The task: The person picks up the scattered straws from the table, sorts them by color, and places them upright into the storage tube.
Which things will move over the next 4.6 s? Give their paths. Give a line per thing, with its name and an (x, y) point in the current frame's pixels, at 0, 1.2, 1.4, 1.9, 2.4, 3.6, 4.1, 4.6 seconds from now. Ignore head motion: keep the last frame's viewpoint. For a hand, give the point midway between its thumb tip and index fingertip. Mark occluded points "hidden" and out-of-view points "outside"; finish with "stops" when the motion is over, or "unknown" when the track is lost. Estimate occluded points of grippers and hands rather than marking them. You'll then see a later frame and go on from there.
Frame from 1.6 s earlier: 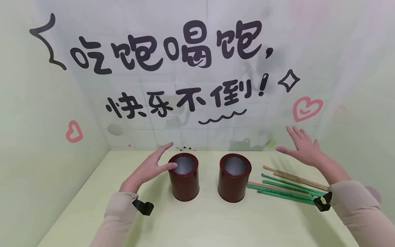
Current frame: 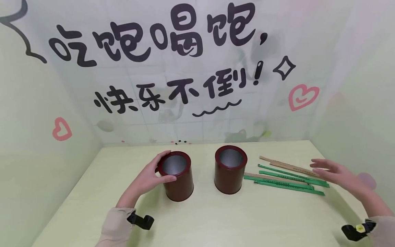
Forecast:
green wrapped straw: (289, 187) (289, 187) (288, 187) (289, 194) (291, 180) (223, 139) (182, 166) (183, 164)
right hand: (306, 166) (313, 186) (312, 190) (312, 193) (321, 179) (244, 125) (195, 137) (236, 146)

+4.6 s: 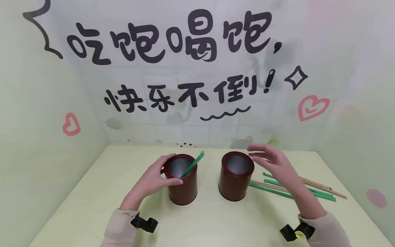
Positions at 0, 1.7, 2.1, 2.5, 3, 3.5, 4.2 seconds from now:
green wrapped straw: (275, 191) (275, 191) (275, 191) (285, 192) (284, 192) (287, 187) (293, 167)

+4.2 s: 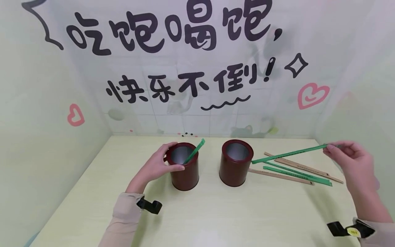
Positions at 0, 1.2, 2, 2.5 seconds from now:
green wrapped straw: (290, 154) (218, 119) (210, 142) (192, 153)
right hand: (324, 147) (244, 114) (229, 123) (238, 139)

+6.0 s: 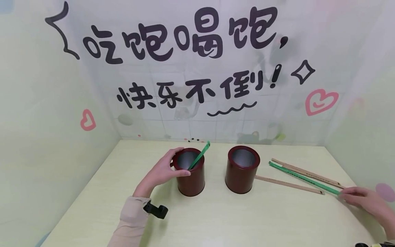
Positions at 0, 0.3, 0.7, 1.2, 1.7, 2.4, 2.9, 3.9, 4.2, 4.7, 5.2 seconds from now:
green wrapped straw: hidden (310, 174) (312, 150) (282, 132) (239, 130) (212, 144) (207, 151) (201, 159) stops

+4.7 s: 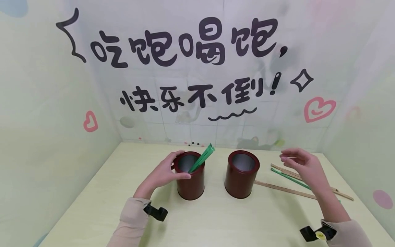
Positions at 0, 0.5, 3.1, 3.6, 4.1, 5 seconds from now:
green wrapped straw: (299, 182) (299, 182) hidden (304, 182) (304, 164) (281, 156)
right hand: (275, 156) (298, 164) unknown

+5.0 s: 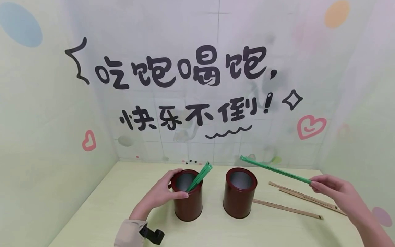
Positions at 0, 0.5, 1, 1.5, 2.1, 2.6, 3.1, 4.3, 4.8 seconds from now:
green wrapped straw: (276, 170) (250, 173) (223, 177) (211, 176) (196, 172) stops
dark red storage tube: (187, 195) (187, 195) (187, 195) (188, 194) (188, 194) (181, 189) stops
left hand: (180, 181) (180, 180) (180, 180) (181, 180) (180, 180) (173, 174) (179, 161) (241, 176) (235, 175)
right hand: (305, 184) (280, 179) (245, 170) (223, 168) (230, 171) (257, 174) (274, 178) (301, 188) (310, 192)

